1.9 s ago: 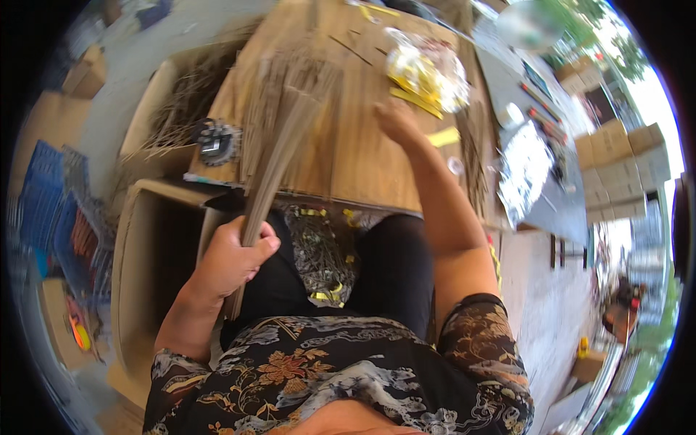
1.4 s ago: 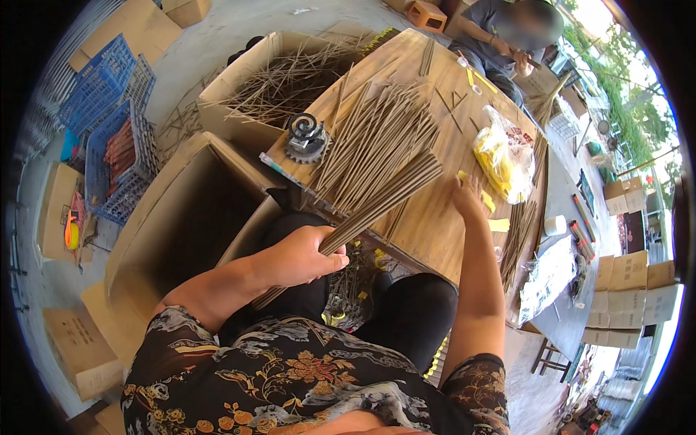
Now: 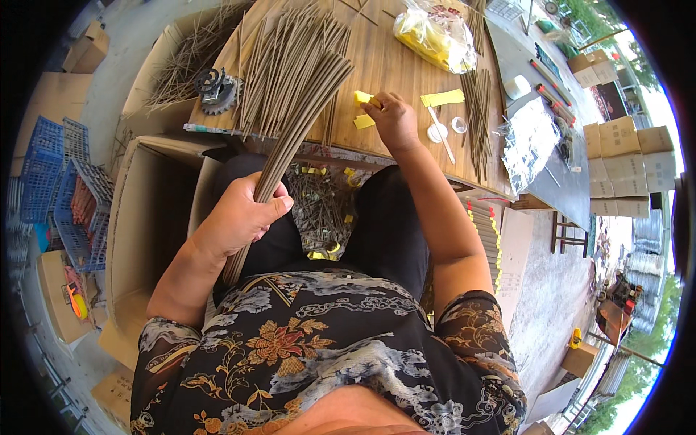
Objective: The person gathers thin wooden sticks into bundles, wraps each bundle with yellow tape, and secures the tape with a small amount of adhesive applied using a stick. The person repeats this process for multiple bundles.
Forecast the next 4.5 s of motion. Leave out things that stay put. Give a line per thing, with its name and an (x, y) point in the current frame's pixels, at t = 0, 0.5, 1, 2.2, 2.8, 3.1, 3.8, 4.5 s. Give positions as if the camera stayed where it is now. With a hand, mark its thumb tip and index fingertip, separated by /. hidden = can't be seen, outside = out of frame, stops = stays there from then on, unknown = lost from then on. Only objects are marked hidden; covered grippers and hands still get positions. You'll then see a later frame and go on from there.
bundle of thin brown sticks: (278, 165) (278, 176) (283, 196) (311, 226) (313, 229) (320, 197) (278, 177) (283, 183)
yellow paper strip: hidden (387, 84) (384, 102) (351, 171) hidden hidden (382, 132) (379, 99)
small stack of yellow paper strips: (365, 98) (354, 115) stops
left hand: (291, 201)/(282, 204) (296, 206)/(287, 208) (303, 222)/(293, 222) (308, 257)/(309, 252) (286, 244)/(299, 268) (292, 239)/(297, 257) (259, 198)/(274, 221) unknown
right hand: (365, 107)/(375, 107) (397, 87)/(396, 73) (396, 93)/(395, 98) (320, 176)/(330, 208) (317, 172)/(327, 205) (306, 161)/(320, 193) (371, 153)/(369, 136) (381, 101)/(387, 101)

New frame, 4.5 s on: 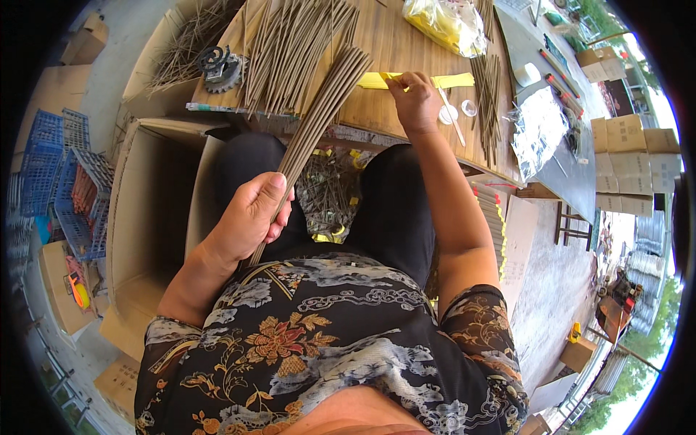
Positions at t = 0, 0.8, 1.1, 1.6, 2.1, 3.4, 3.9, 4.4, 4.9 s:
bundle of thin brown sticks: (291, 159) (298, 168) (305, 178) (314, 183) (319, 183) (320, 177) (325, 190) (339, 210) (353, 226)
yellow paper strip: (389, 79) (324, 199) (299, 205) (312, 224) (320, 223) (304, 208) (308, 212) (314, 231) (316, 242)
right hand: (391, 81)/(397, 81) (331, 196)/(325, 188) (300, 211)/(307, 216) (300, 214)/(318, 220) (304, 213)/(328, 219) (308, 216)/(337, 199) (318, 227)/(319, 230) (330, 250)/(319, 243) (335, 264)/(322, 243)

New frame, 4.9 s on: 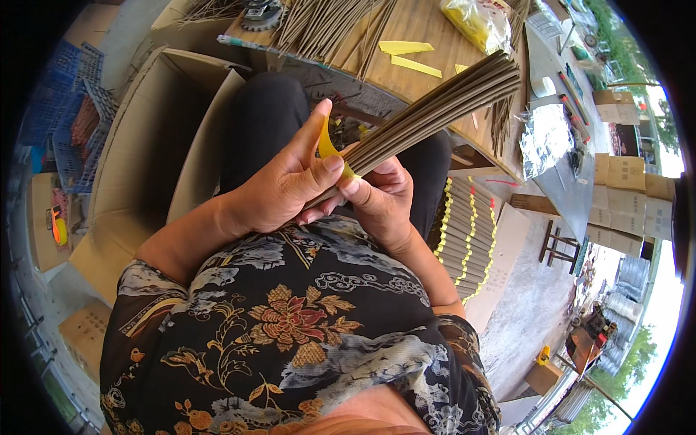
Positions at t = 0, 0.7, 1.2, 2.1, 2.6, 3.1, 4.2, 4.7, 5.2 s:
bundle of thin brown sticks: (375, 150) (375, 156) (380, 152) (380, 141) (374, 128) (370, 126) (390, 160) (394, 146) (405, 155)
yellow paper strip: (335, 158) (329, 158) (331, 155) (351, 171) (357, 154) (349, 145) (358, 177) (366, 151) (373, 170)
left hand: (341, 159)/(328, 111) (340, 159)/(347, 195) (349, 163)/(353, 176) (345, 170)/(361, 130) (340, 144)/(352, 125) (339, 154)/(355, 121) (362, 172)/(358, 188) (372, 171)/(364, 157) (379, 177)/(372, 179)
right hand: (352, 183)/(340, 161) (350, 190)/(343, 163) (362, 169)/(360, 152) (368, 148)/(372, 140) (362, 136)/(360, 128) (354, 147)/(359, 135) (451, 125)/(424, 120) (451, 104)/(439, 139) (457, 114)/(448, 154)

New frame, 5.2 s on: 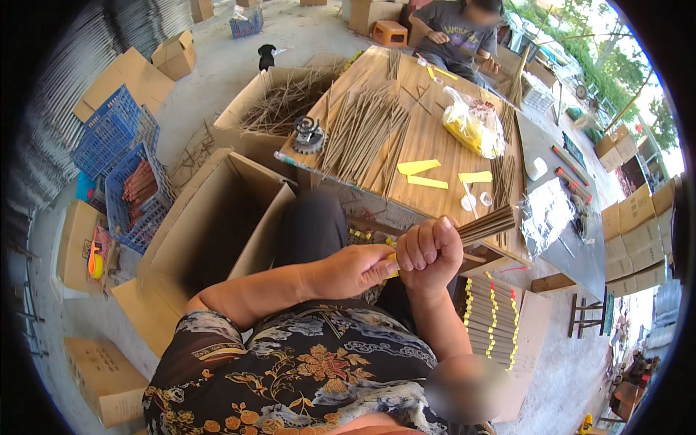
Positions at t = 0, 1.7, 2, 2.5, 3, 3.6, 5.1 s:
bundle of thin brown sticks: (413, 251) (395, 231) (396, 234) (400, 242) (403, 249) (410, 261) (405, 248)
yellow paper strip: (393, 264) (383, 248) (383, 250) (381, 263) (382, 258) (383, 266) (388, 264)
left hand: (397, 268)/(392, 272) (380, 233)/(385, 252) (381, 236)/(387, 256) (382, 246)/(386, 267) (385, 263)/(390, 274) (386, 257)/(389, 279) (385, 248)/(386, 256)
right hand: (444, 217)/(442, 246) (411, 230)/(407, 197) (386, 252)/(393, 226) (388, 258)/(394, 238) (392, 262)/(399, 243) (394, 283)/(399, 256) (386, 279)/(399, 272)

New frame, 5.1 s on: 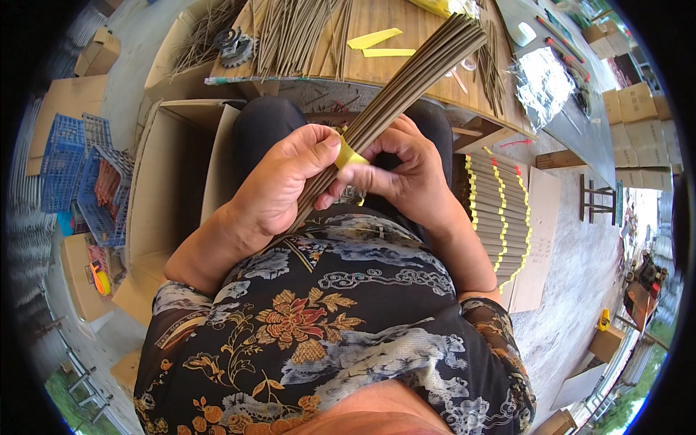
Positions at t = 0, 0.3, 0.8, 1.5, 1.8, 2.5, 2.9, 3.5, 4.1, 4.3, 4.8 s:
bundle of thin brown sticks: (364, 128) (365, 132) (365, 133) (348, 110) (351, 113) (373, 136) (372, 139) (378, 133) (383, 137) (378, 131) (366, 119)
yellow paper strip: (347, 154) (346, 155) (348, 158) (337, 138) (329, 129) (339, 155) (339, 151) (342, 142) (352, 156) (356, 152) (353, 146)
left hand: (335, 134)/(344, 144) (336, 135)/(349, 148) (336, 138)/(350, 151) (323, 127)/(327, 128) (326, 130)/(330, 137) (338, 148)/(362, 162) (339, 144)/(366, 152) (353, 151)/(361, 144) (356, 170)/(357, 127) (352, 164)/(356, 118) (341, 143)/(350, 106)
right hand: (349, 175)/(365, 161) (355, 168)/(362, 169) (358, 168)/(362, 171) (347, 144)/(368, 147) (345, 149)/(344, 155) (356, 179)/(342, 152) (354, 176)/(334, 138) (358, 142)/(364, 131) (363, 141)/(367, 145) (363, 133)/(365, 134) (350, 132)/(357, 130)

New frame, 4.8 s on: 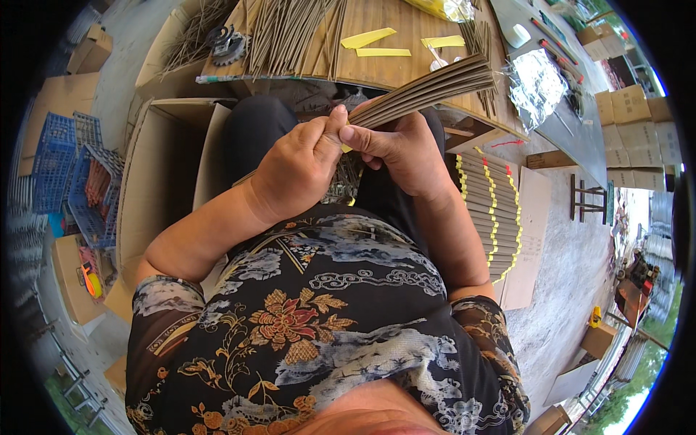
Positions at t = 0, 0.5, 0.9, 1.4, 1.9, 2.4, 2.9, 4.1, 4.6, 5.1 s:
bundle of thin brown sticks: (359, 120) (359, 122) (359, 119) (375, 93) (397, 87) (359, 34) (377, 34) (356, 30) (342, 31) (338, 41)
yellow paper strip: (346, 147) (339, 138) (335, 139) (349, 129) (364, 124) (348, 68) (369, 58) (351, 50) (340, 47) (329, 51)
flat white glue applicator stick: (443, 67) (443, 67) (443, 67) (443, 67) (443, 67) (448, 61) (451, 58) (466, 70) (389, 70) (364, 72)
left hand: (334, 144)/(344, 106) (337, 167)/(343, 121) (330, 141)/(351, 149) (341, 116)/(356, 129) (370, 116)/(373, 132) (345, 62)/(353, 73) (359, 57)/(373, 57) (341, 41)/(365, 55) (318, 37)/(363, 50) (313, 48)/(362, 54)
right hand: (343, 133)/(350, 130) (346, 151)/(348, 125) (346, 155)/(351, 135) (390, 85)/(370, 55) (414, 32)/(406, 60) (451, 24)/(440, 23) (458, 81)/(456, 81) (488, 88)/(481, 89) (433, 83)/(424, 87) (412, 87)/(404, 96)

